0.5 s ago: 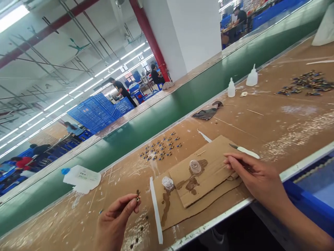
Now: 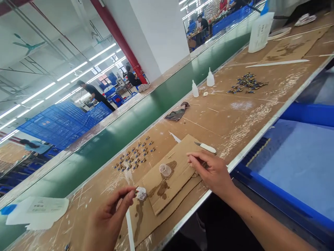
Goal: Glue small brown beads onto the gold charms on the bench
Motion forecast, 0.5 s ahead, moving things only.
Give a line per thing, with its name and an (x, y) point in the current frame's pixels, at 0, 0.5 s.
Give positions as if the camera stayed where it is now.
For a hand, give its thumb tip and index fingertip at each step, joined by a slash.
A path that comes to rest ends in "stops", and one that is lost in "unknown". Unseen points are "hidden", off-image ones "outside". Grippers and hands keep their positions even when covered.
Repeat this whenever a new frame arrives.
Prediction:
gold charm: (136, 191) (163, 166)
left hand: (134, 195)/(133, 192) (161, 167)/(160, 171)

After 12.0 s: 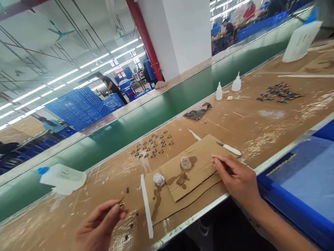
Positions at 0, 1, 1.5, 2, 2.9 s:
gold charm: hidden (152, 189) (164, 179) (188, 156) (188, 157)
right hand: (216, 162)/(213, 159) (221, 160)/(215, 157) (220, 160)/(215, 156) (221, 158)/(216, 155) (223, 157)/(217, 154)

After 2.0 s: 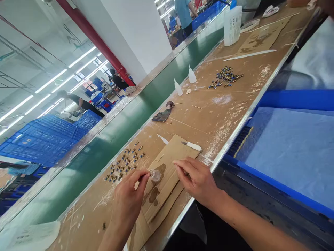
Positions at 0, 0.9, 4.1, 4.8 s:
gold charm: (151, 172) (151, 174) outside outside
left hand: (147, 175)/(148, 177) (147, 177)/(148, 180) outside outside
right hand: (179, 166)/(174, 165) (180, 165)/(175, 164) (179, 176)/(177, 168) (176, 176)/(176, 169)

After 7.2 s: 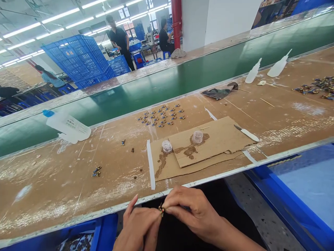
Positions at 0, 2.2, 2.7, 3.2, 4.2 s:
gold charm: (161, 209) (168, 231) (166, 231) (161, 216) (160, 217)
small brown bead: (161, 206) hidden hidden (162, 213) (159, 214)
right hand: (168, 211)/(162, 214) (173, 230)/(166, 227) (170, 230)/(165, 227) (165, 217)/(162, 218) (166, 217)/(161, 217)

